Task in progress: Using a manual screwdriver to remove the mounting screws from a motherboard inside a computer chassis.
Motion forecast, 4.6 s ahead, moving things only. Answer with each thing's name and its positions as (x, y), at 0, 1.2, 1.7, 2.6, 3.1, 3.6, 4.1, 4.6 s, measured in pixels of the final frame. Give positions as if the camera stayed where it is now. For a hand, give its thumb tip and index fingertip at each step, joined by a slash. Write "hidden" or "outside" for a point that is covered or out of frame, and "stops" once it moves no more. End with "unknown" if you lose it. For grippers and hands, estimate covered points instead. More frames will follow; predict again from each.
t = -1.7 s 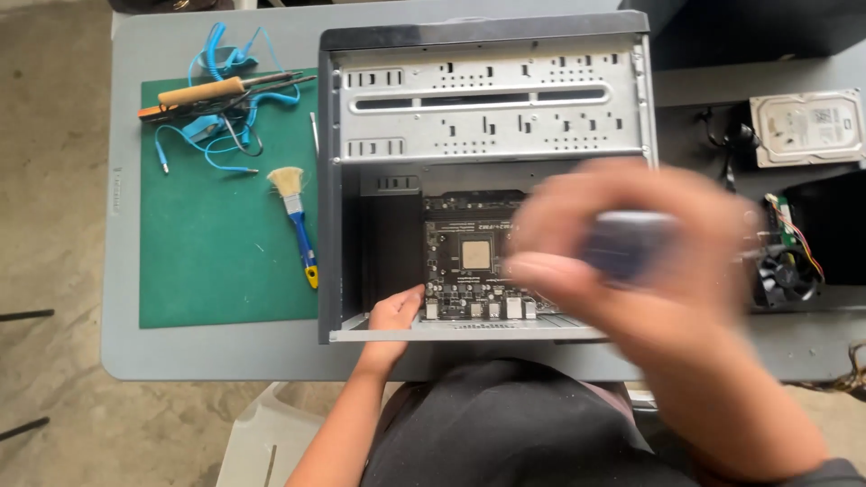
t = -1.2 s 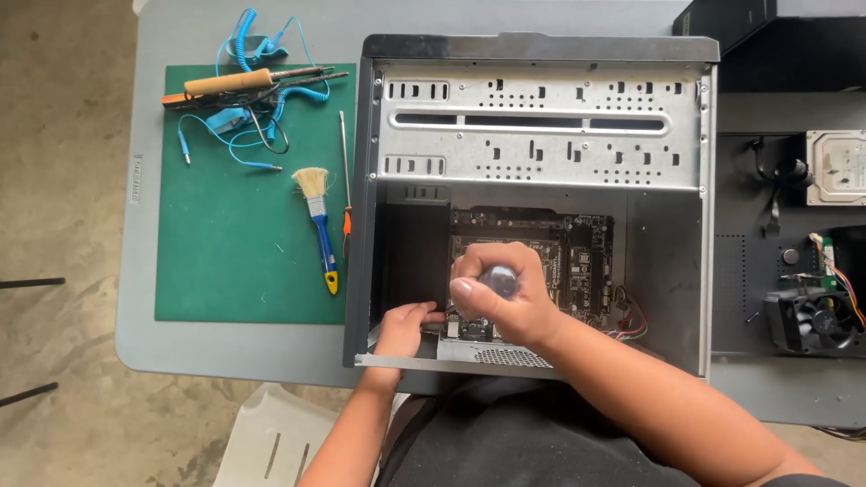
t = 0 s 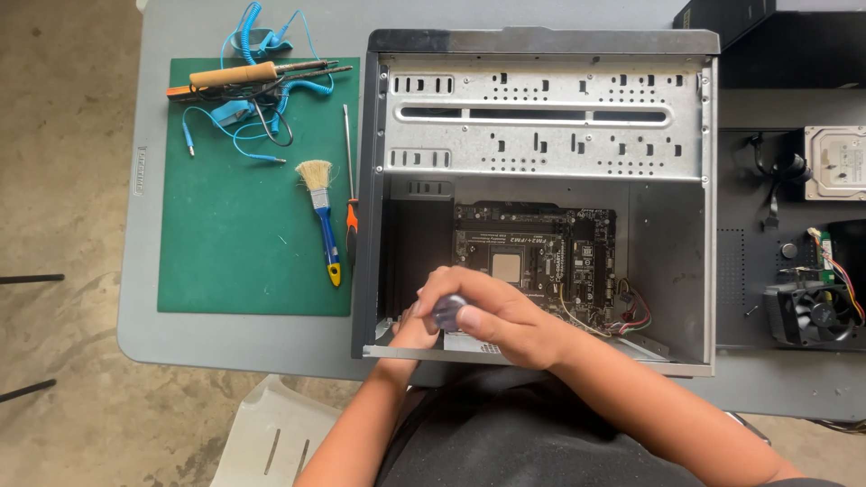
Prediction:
clear-handled screwdriver: (451, 313) (497, 285) (524, 288) (462, 313) (467, 320) (465, 304) (466, 306) (466, 332)
left hand: (453, 317)/(444, 304) (435, 282)/(449, 310) (429, 280)/(451, 309) (445, 300)/(436, 291) (443, 303)/(431, 285) (433, 294)/(439, 317) (432, 299)/(439, 303) (443, 311)/(438, 288)
right hand: (458, 316)/(415, 311) (491, 288)/(470, 290) (513, 292)/(497, 304) (466, 314)/(436, 307) (471, 334)/(423, 310) (474, 305)/(435, 296) (480, 308)/(435, 302) (473, 347)/(439, 329)

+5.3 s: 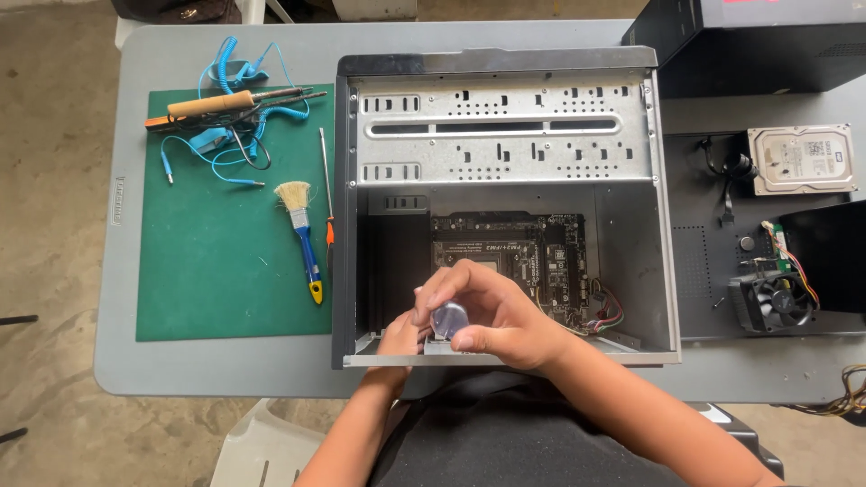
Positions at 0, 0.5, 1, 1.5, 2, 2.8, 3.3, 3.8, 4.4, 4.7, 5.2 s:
clear-handled screwdriver: (448, 321) (443, 314) (426, 320) (427, 317) (432, 312) (437, 338) (435, 315) (430, 314) (446, 305) (460, 301) (519, 287)
left hand: (425, 295)/(434, 300) (429, 282)/(454, 304) (416, 284)/(434, 297) (405, 289)/(419, 294) (402, 287)/(411, 285) (415, 290)/(420, 281) (406, 286)/(428, 309) (411, 289)/(431, 329) (408, 289)/(434, 318) (411, 292)/(432, 315) (423, 321)/(422, 313)
right hand: (450, 344)/(434, 303) (446, 325)/(418, 304) (426, 335)/(387, 306) (434, 323)/(395, 308) (436, 323)/(402, 296) (445, 330)/(406, 334) (438, 330)/(408, 290) (437, 316)/(404, 303) (438, 336)/(429, 291) (452, 336)/(437, 283) (515, 314)/(509, 268)

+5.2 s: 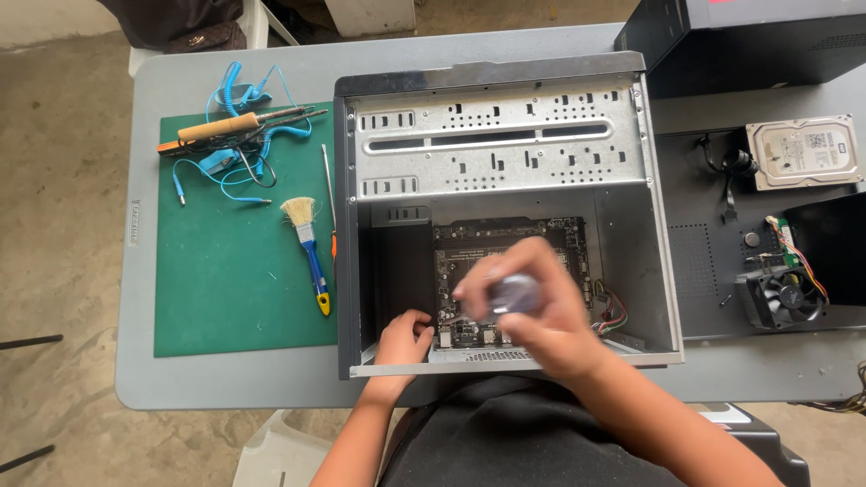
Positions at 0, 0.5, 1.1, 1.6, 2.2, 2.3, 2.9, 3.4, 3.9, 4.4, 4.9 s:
clear-handled screwdriver: (511, 295) outside (833, 423) (827, 445) (803, 437) (806, 436) (840, 464) (846, 440) (822, 457) (811, 452) outside
small silver screw: hidden hidden hidden hidden hidden hidden hidden hidden (705, 357) (697, 347) (702, 262)
left hand: (430, 329)/(429, 321) (434, 361)/(423, 367) (417, 351)/(417, 357) (419, 352)/(417, 358) (416, 353)/(417, 358) (416, 353)/(418, 358) (420, 351)/(417, 356) (420, 351)/(417, 360) (419, 352)/(416, 358) (419, 351)/(417, 357) (422, 335)/(424, 334)
right hand: (508, 321)/(502, 277) outside outside outside (817, 453)/(842, 455) (830, 458)/(850, 463) outside outside (854, 456)/(865, 469) (846, 464)/(855, 474) outside

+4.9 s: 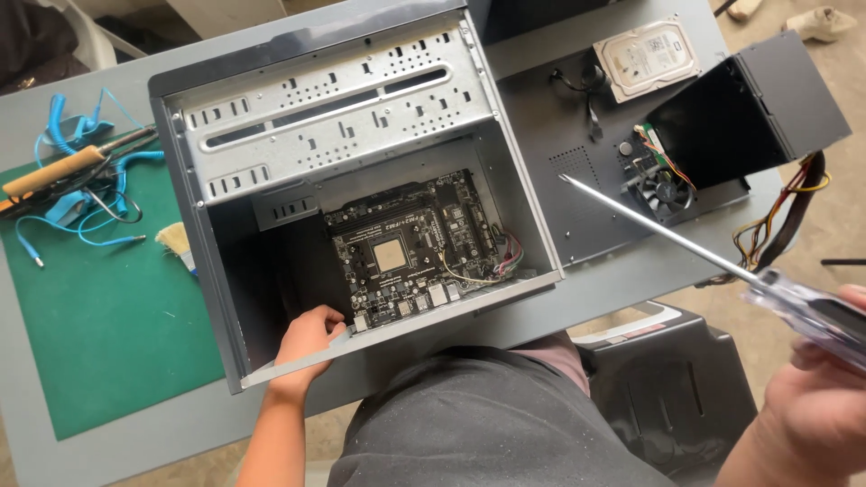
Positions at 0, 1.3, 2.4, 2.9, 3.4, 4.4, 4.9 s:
clear-handled screwdriver: (771, 291) (552, 255) (553, 244) (599, 262) (647, 281) (537, 241) (535, 244)
bundle of thin multicolored wires: (497, 264) (497, 264) (497, 264) (496, 254) (497, 228) (488, 227) (485, 227)
left hand: (337, 326)/(343, 324) (343, 314)/(350, 317) (339, 343)/(346, 322) (444, 257)/(438, 273) (461, 206)/(460, 221) (421, 186)/(426, 204) (414, 188)/(417, 211)
right hand: outside/(855, 306) (565, 254)/(601, 238) (568, 251)/(611, 238) unknown

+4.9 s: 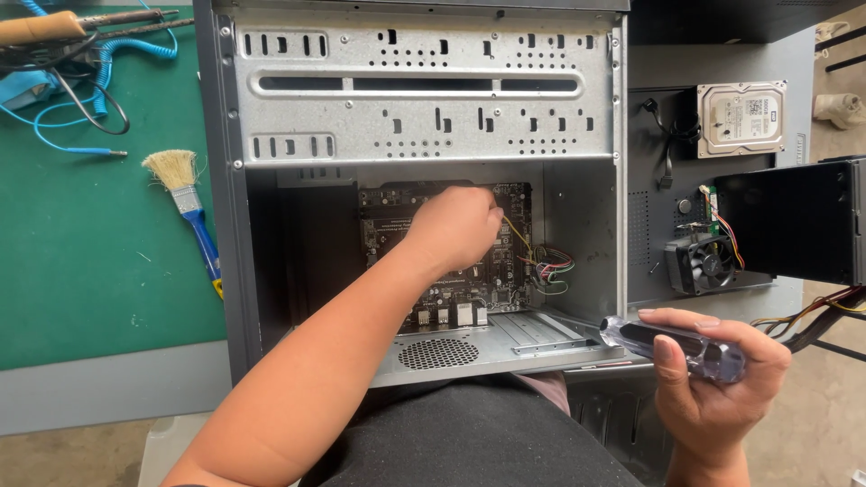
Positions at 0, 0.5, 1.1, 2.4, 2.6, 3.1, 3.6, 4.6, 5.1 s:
clear-handled screwdriver: (645, 340) (647, 341) (635, 334) (627, 320) (632, 328) (625, 309) (629, 310) (625, 303) (677, 309)
left hand: (494, 208)/(485, 231) (491, 211)/(481, 232) (482, 209)/(471, 236) (474, 212)/(466, 239) (472, 212)/(466, 238) (473, 213)/(465, 238) (497, 218)/(524, 201) (568, 309)/(579, 309) (541, 319)/(573, 299)
right hand: (662, 341)/(711, 333) (660, 359)/(708, 327) (713, 369)/(705, 326) (709, 350)/(683, 303) (681, 366)/(697, 308) (695, 330)/(679, 281) (723, 321)/(682, 275) (634, 331)/(642, 270) (707, 328)/(723, 273)

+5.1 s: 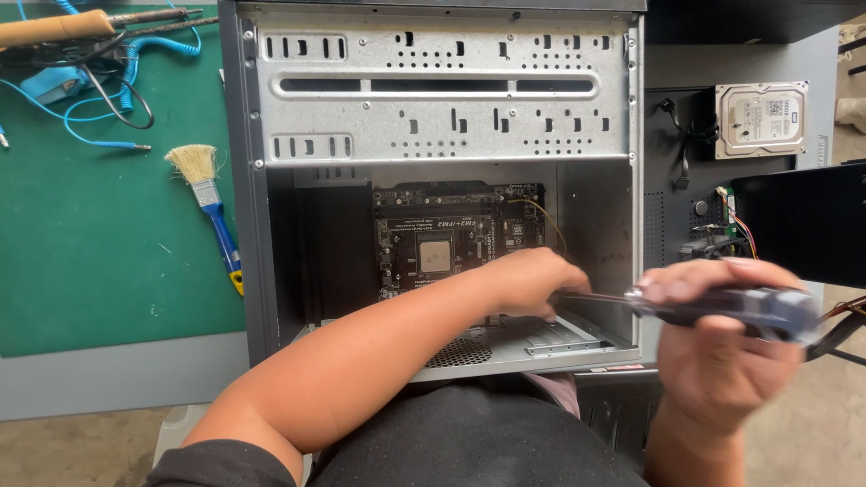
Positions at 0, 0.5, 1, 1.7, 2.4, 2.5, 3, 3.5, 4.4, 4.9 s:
clear-handled screwdriver: (690, 307) (684, 334) (622, 305) (621, 307) (590, 319) (579, 321) (594, 316) (612, 343) (598, 319) (599, 319)
left hand: (552, 317)/(584, 298) (504, 260)/(504, 267) (502, 249)/(525, 253) (491, 252)/(517, 253) (489, 252)/(514, 256) (491, 253)/(512, 258) (536, 329)/(541, 322) (549, 335)/(564, 330) (550, 338)/(534, 302) (540, 326)/(535, 306)
right hand: (721, 327)/(738, 272) (763, 345)/(726, 318) (653, 299)/(638, 288) (654, 304)/(639, 291) (612, 340)/(647, 302) (611, 348)/(621, 302) (671, 319)/(615, 291) (677, 307)/(648, 334) (652, 357)/(605, 303) (609, 366)/(586, 305)

